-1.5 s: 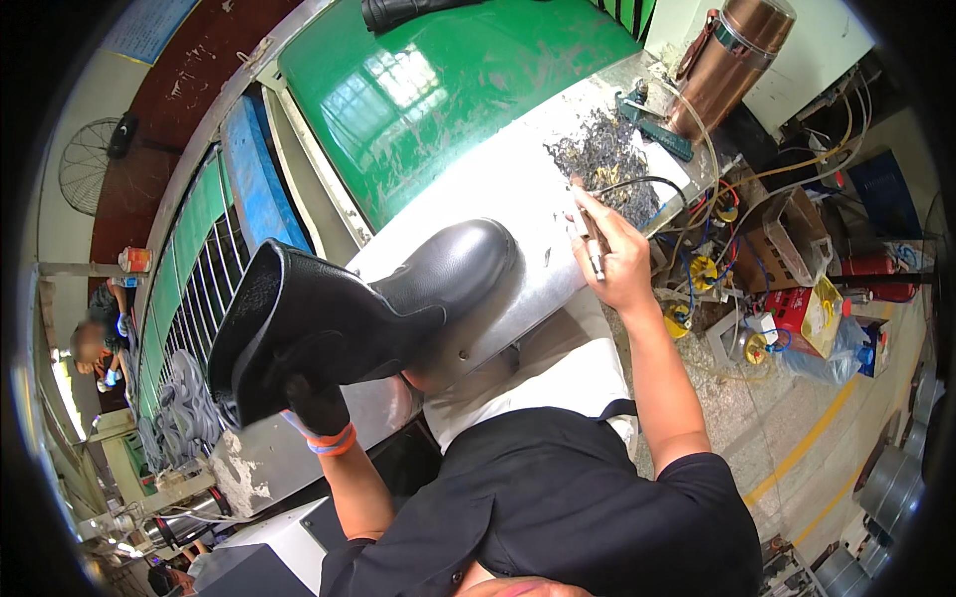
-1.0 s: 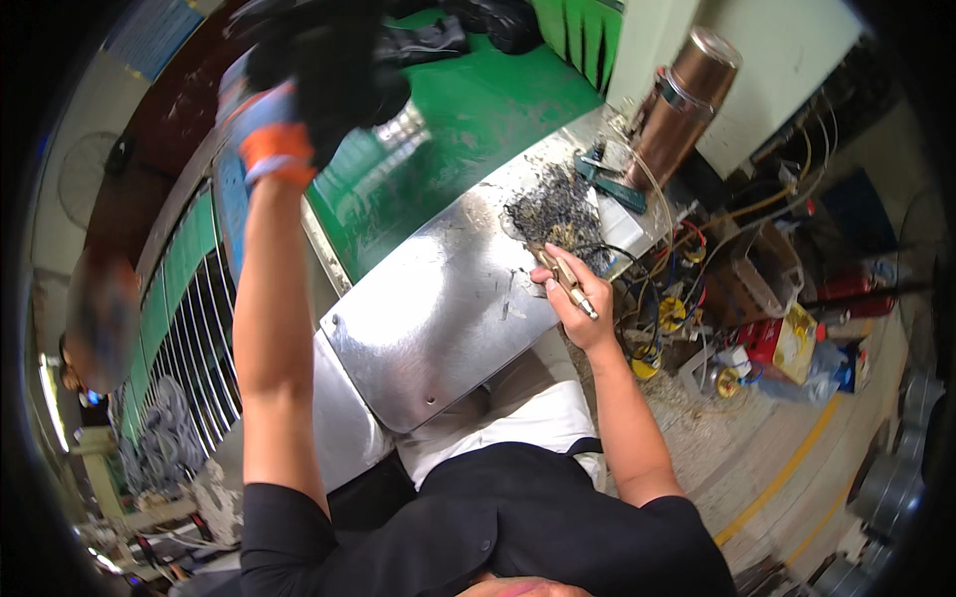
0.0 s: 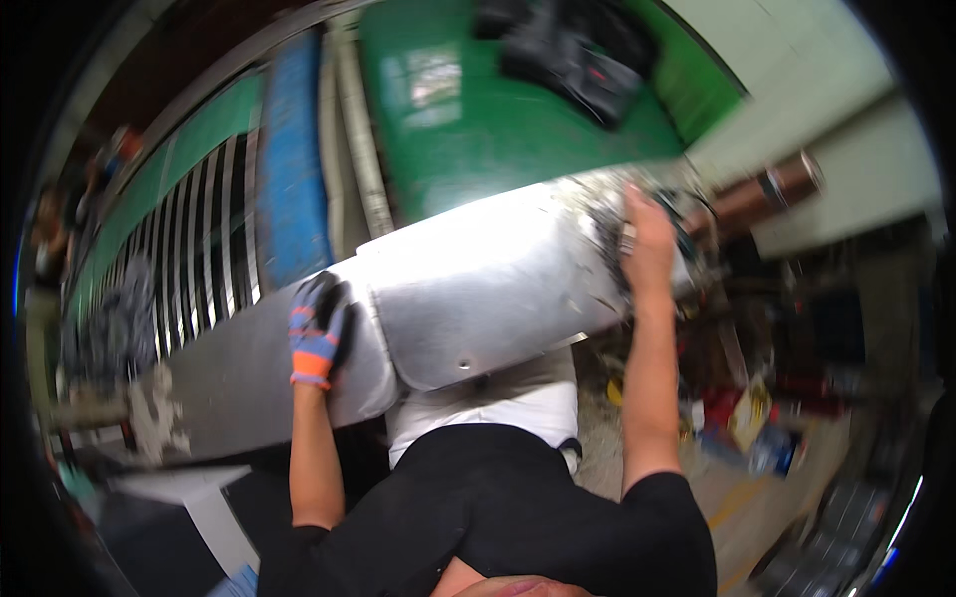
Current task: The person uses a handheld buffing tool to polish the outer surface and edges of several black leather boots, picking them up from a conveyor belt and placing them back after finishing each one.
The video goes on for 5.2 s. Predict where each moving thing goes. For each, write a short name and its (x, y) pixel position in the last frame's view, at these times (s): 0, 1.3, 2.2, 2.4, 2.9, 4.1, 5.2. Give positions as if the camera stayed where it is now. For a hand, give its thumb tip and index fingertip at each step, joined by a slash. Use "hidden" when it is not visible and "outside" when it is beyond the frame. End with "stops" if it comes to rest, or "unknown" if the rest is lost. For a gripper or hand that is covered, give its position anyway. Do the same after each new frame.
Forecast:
left hand: (344, 307)/(333, 281) (353, 302)/(344, 275) (347, 302)/(338, 276) (347, 303)/(336, 277) (346, 302)/(338, 276) (521, 222)/(505, 192) (503, 222)/(508, 200)
right hand: (627, 228)/(627, 194) (516, 275)/(545, 238) (537, 270)/(548, 242) (534, 270)/(547, 241) (527, 274)/(537, 240) (516, 279)/(514, 255) (526, 265)/(538, 236)

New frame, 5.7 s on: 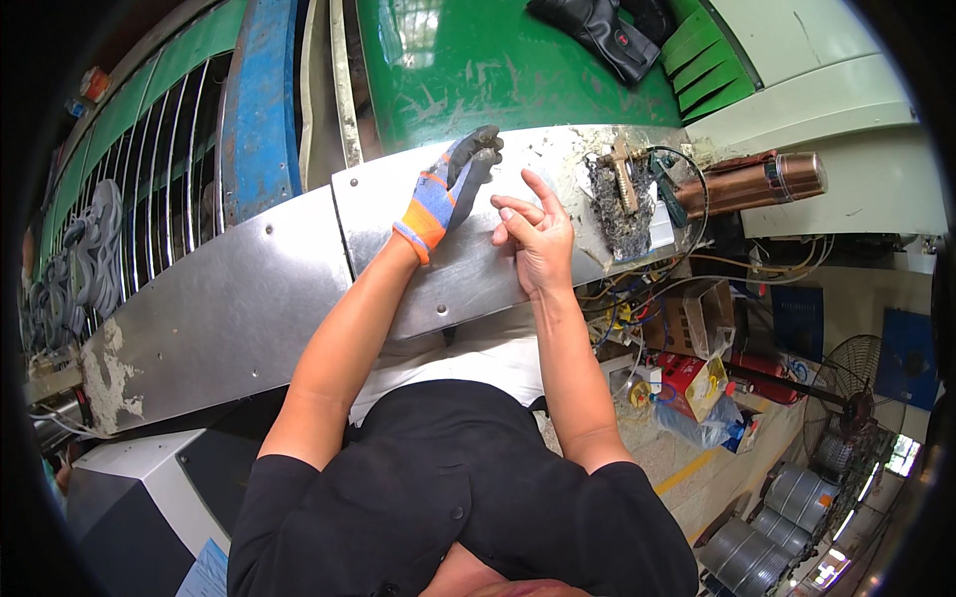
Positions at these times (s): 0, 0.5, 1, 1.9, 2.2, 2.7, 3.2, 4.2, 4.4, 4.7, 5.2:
left hand: (486, 155)/(494, 135) (486, 155)/(494, 136) (485, 157)/(494, 135) (486, 154)/(493, 134) (486, 156)/(493, 135) (491, 154)/(494, 134) (487, 154)/(494, 135) (489, 153)/(494, 133) (484, 154)/(492, 135) (487, 155)/(496, 136) (505, 166)/(503, 136)
right hand: (503, 211)/(522, 175) (508, 213)/(519, 174) (510, 212)/(513, 182) (505, 212)/(509, 184) (506, 213)/(510, 182) (511, 215)/(510, 189) (512, 212)/(512, 185) (510, 214)/(512, 181) (509, 218)/(515, 175) (513, 224)/(536, 165) (512, 208)/(514, 192)

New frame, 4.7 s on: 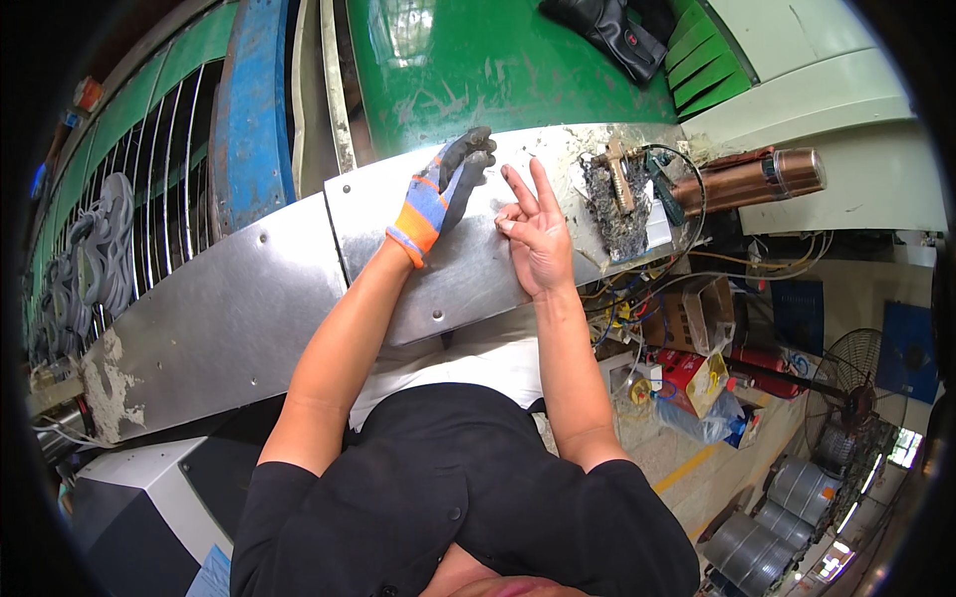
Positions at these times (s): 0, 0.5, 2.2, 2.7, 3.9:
gray sneaker: hidden hidden (237, 308) (298, 328) (312, 335)
left hand: (478, 155)/(487, 135) (497, 165)/(494, 134) (229, 399)/(218, 383) (325, 351)/(342, 282) (331, 346)/(348, 288)
right hand: (506, 224)/(529, 163) (505, 208)/(507, 191) (478, 226)/(478, 213) (623, 201)/(642, 179) (604, 214)/(616, 193)

